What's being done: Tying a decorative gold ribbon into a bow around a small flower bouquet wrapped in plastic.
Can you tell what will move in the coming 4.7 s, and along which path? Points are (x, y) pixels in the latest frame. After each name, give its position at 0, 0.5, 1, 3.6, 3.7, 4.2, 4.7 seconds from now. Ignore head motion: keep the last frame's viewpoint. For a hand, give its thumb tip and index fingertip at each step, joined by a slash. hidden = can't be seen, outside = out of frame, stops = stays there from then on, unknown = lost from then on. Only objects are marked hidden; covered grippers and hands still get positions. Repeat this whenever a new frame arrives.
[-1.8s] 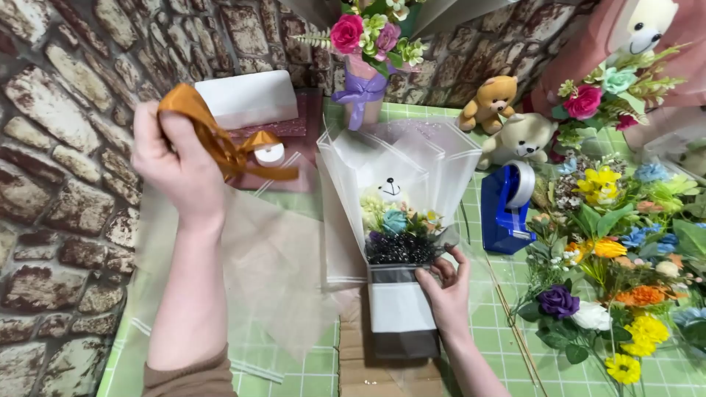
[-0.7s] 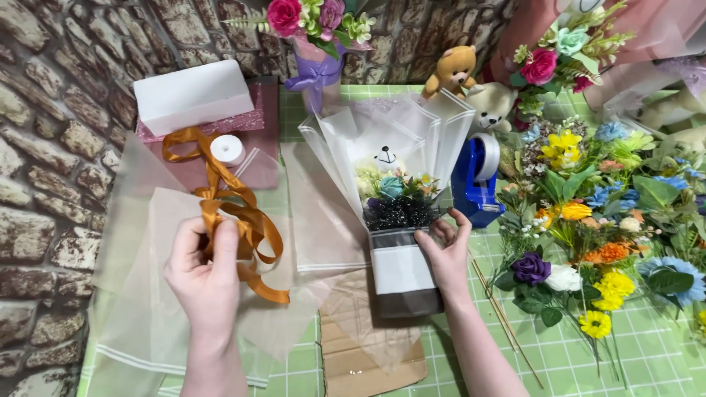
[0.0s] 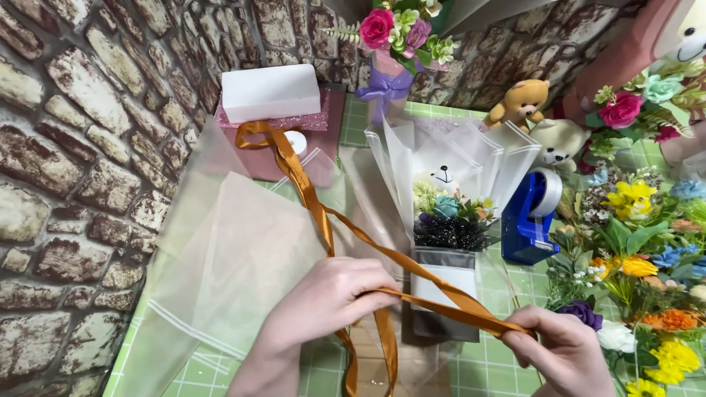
gold satin ribbon: (447, 303) (392, 296) (448, 244) (463, 221) (447, 220) (454, 279) (442, 245)
gold satin ribbon: (303, 187) (287, 174) stops
left hand: (395, 298)/(397, 295) (196, 209)/(198, 208) (205, 187)/(208, 197) (200, 186)/(198, 164) (229, 184)/(209, 148) (440, 273)/(440, 277) (354, 225)/(357, 232)

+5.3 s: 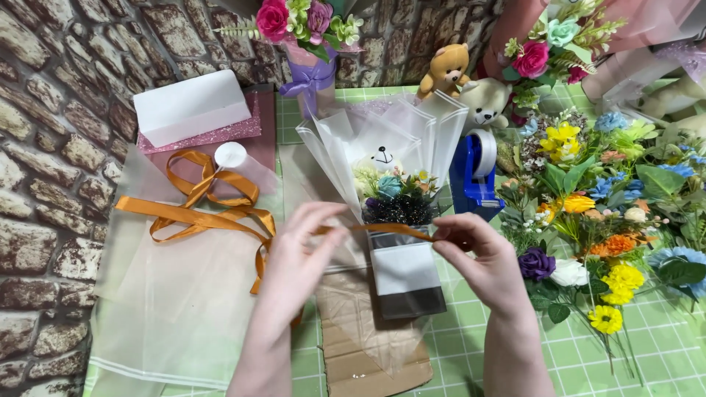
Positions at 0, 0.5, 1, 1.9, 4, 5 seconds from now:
gold satin ribbon: (386, 228) (399, 240) (419, 235) (413, 234) (406, 249) (396, 251)
left hand: (344, 232)/(347, 210) (380, 253)/(387, 246) (385, 251)/(391, 246) (353, 249)/(372, 247) (274, 254)/(284, 253) (349, 254)/(346, 246)
right hand: (433, 246)/(436, 221) (458, 224)/(446, 205) (446, 229)/(444, 221) (478, 216)/(476, 217) unknown

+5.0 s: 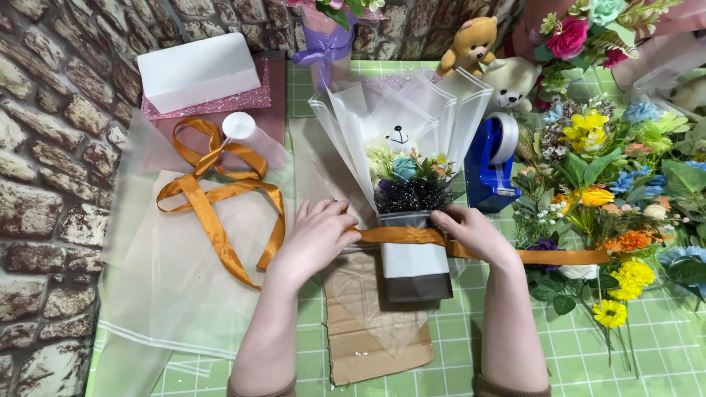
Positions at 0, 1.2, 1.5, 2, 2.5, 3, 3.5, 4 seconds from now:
plastic-wrapped flower bouquet with white bear: (407, 187) (450, 165) (428, 166) (407, 175) (401, 180) (412, 175) (386, 184) (367, 205)
gold satin ribbon: (406, 235) (448, 256) (433, 237) (399, 237) (394, 238) (363, 284) (322, 271) (410, 296)
left hand: (359, 236)/(356, 228) (400, 351)/(402, 293) (447, 321)/(441, 268) (403, 305)/(373, 322) (366, 255)/(366, 250) (443, 370)/(458, 317) (378, 314)/(352, 331) (323, 274)/(319, 258)
right hand: (432, 213)/(437, 225) (467, 188)/(448, 204) (460, 187)/(438, 205) (433, 197)/(415, 205) (409, 194)/(415, 200) (441, 195)/(420, 204) (411, 211)/(401, 220) (386, 233)/(387, 232)

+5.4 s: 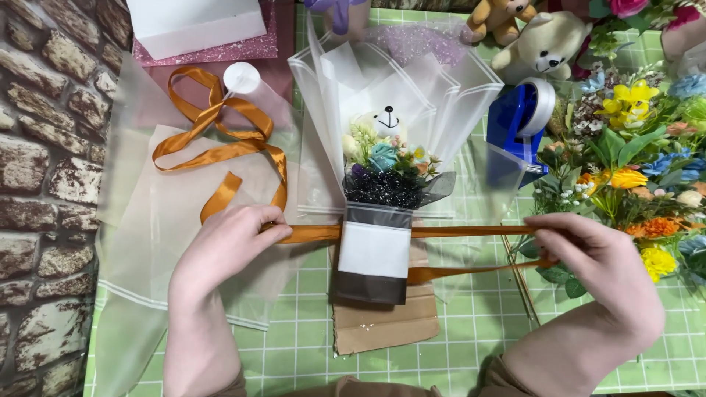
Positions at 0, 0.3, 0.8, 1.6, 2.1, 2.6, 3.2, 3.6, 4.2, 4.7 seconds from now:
gold satin ribbon: (430, 232) (435, 234) (432, 244) (439, 242) (452, 244) (452, 250) (495, 257) (491, 241) (493, 208) (462, 200)
left hand: (286, 228)/(274, 243) (274, 227)/(282, 226) (255, 251)/(266, 250) (234, 227)/(245, 222) (235, 272)/(248, 271) (216, 325)/(232, 313) (394, 302)/(452, 309) (463, 210)/(487, 198) (472, 173)/(490, 177) (460, 167)/(463, 178)
right hand: (542, 237)/(528, 226) (622, 247)/(623, 225) (622, 268)/(622, 242) (596, 265)/(593, 269) (616, 262)/(617, 268) (672, 309)/(668, 287) (612, 305)/(601, 268) (536, 208)/(542, 200) (519, 180)/(510, 193) (458, 180)/(470, 166)

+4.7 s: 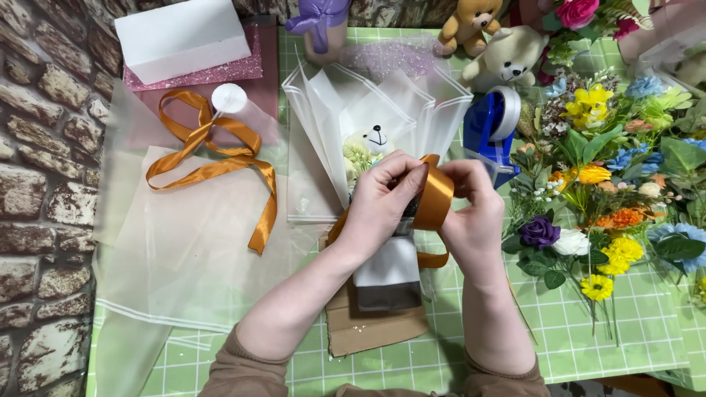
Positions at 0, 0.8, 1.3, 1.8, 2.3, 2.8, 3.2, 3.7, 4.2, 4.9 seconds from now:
gold satin ribbon: (435, 198) (435, 210) (426, 214) (427, 195) (430, 199) (432, 201) (433, 201) (422, 201) (429, 205) (446, 223)
left hand: (430, 169)/(434, 179) (399, 196)/(404, 158) (395, 198)/(404, 192) (406, 201)/(419, 229) (410, 204)/(418, 233) (412, 207)/(420, 236) (424, 203)/(432, 214) (430, 208)/(427, 221) (415, 211)/(424, 254) (421, 248)/(425, 245)
right hand: (431, 181)/(440, 168) (483, 191)/(475, 182) (489, 188)/(467, 171) (527, 186)/(442, 176) (465, 211)/(449, 190) (451, 207)/(450, 185) (440, 200)/(450, 193) (426, 221)/(425, 214) (448, 209)/(448, 198) (494, 203)/(491, 196)

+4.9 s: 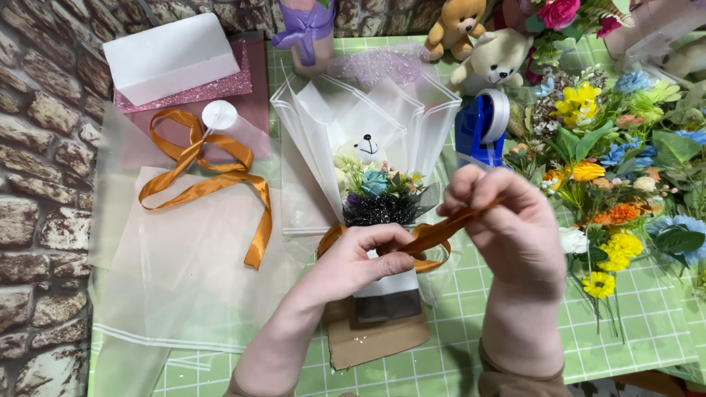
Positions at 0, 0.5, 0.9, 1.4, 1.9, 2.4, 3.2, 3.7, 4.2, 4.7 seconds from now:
gold satin ribbon: (436, 234) (502, 194) (492, 168) (425, 214) (435, 222) (441, 211) (428, 219) (453, 233) (444, 226) (409, 241)
left hand: (413, 260)/(417, 255) (380, 261)/(389, 256) (435, 260)/(434, 260) (428, 244)/(423, 262) (435, 261)/(421, 269) (437, 233)/(429, 217) (397, 257)/(398, 245) (394, 248)/(404, 252) (398, 248)/(396, 264) (406, 250)/(386, 267)

